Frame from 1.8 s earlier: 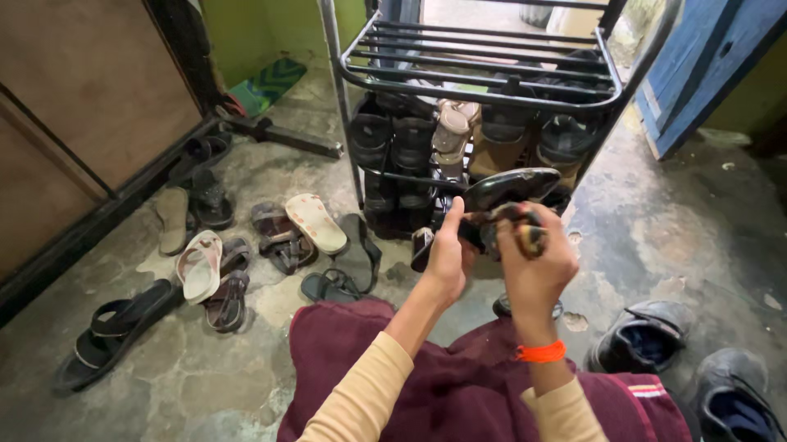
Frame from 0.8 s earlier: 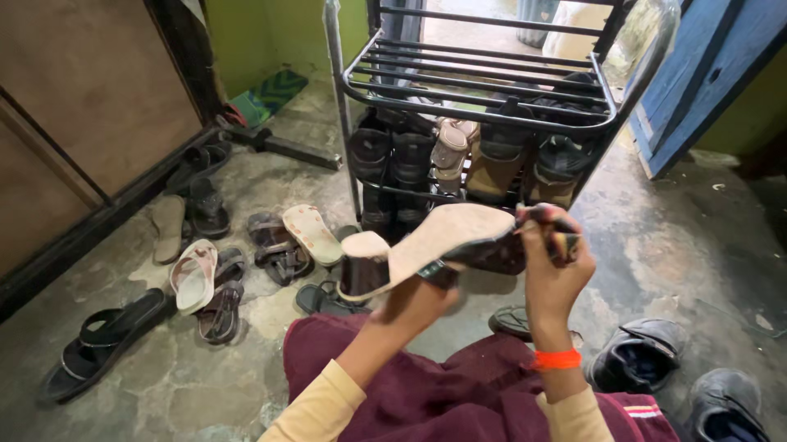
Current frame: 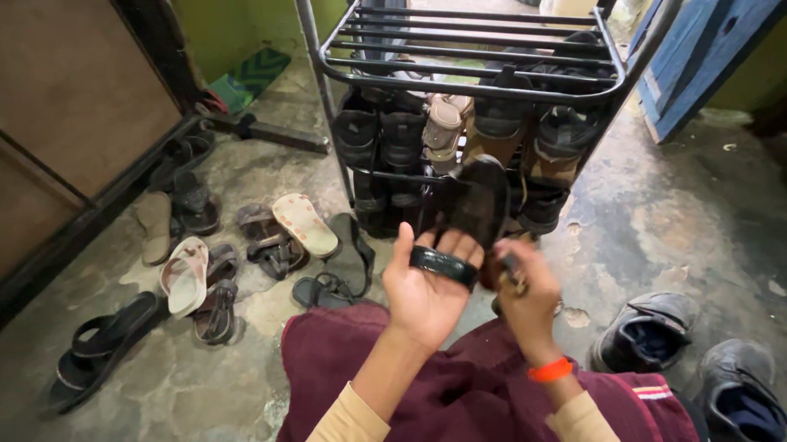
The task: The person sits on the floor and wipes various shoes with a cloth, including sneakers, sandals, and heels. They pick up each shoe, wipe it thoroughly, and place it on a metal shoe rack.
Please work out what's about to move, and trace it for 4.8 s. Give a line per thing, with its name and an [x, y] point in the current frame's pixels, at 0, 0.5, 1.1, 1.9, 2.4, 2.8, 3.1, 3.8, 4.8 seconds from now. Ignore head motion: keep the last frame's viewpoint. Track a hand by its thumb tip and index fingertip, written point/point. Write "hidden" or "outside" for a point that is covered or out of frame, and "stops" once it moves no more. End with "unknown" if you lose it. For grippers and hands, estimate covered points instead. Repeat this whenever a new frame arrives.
glossy black heeled sandal: [462, 227] [432, 227] [445, 217] [447, 203] [447, 203] [447, 203] [447, 203] [447, 203] hidden
striped multicolored cloth: [508, 273] [457, 251] [424, 237] [405, 261] [406, 260] [404, 251] [453, 185] [524, 170] [502, 192]
cream sandal with pink straps: [305, 225] [305, 225] [305, 225] [305, 225] [298, 215] [334, 220] [376, 199] [410, 212] [406, 200]
left hand: [399, 229]/[425, 254] [403, 242]/[416, 231] [406, 253]/[415, 251] [327, 234]/[316, 234] [325, 223]/[282, 220] [323, 234]/[327, 232] [359, 222]/[394, 211] [395, 237]/[431, 225] [397, 233]/[425, 225]
right hand: [501, 264]/[508, 245] [426, 331]/[427, 317] [455, 230]/[442, 244] [410, 286]/[426, 251] [434, 283]/[433, 268] [422, 265]/[425, 264] [468, 186]/[451, 174] [546, 149]/[547, 126] [518, 168]/[503, 157]

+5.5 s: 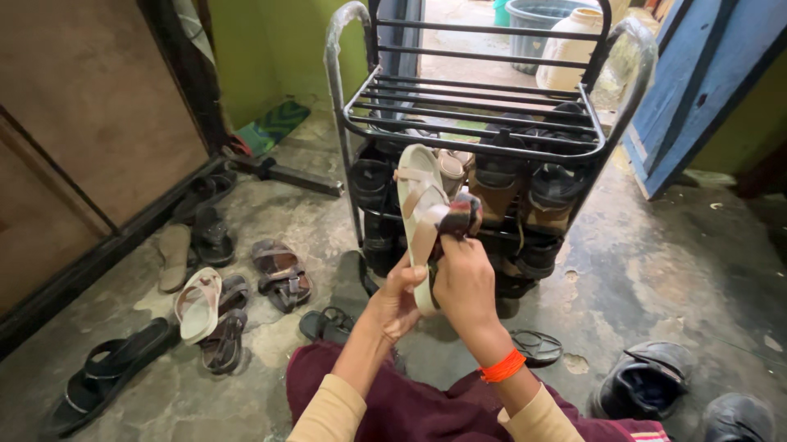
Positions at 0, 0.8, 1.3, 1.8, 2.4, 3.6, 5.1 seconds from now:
striped multicolored cloth: [456, 219] [462, 192] [520, 201] [441, 258] [461, 262] [433, 299] [251, 260]
cream sandal with pink straps: [422, 221] [427, 226] [450, 253] [420, 203] [405, 224] [400, 106] [384, 105]
left hand: [414, 269]/[428, 238] [420, 274]/[424, 226] [423, 299]/[433, 249] [416, 251]/[416, 226] [389, 252]/[414, 251] [428, 150]/[389, 115] [227, 305]/[196, 316]
right hand: [446, 258]/[439, 234] [455, 223]/[455, 200] [505, 223]/[497, 209] [458, 285]/[450, 268] [453, 296]/[452, 278] [436, 325]/[431, 312] [250, 276]/[246, 268]

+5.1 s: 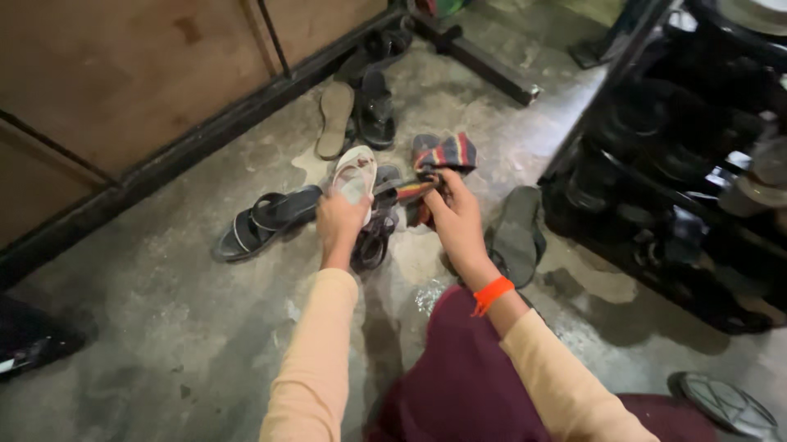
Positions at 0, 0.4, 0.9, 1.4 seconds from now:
striped multicolored cloth: [433, 169] [450, 189] outside outside
cream sandal with pink straps: [354, 182] [376, 171] outside hidden
left hand: [370, 197]/[336, 196] [383, 196]/[349, 177] [624, 280]/[650, 194] outside
right hand: [426, 190]/[423, 177] [446, 205]/[441, 193] outside outside

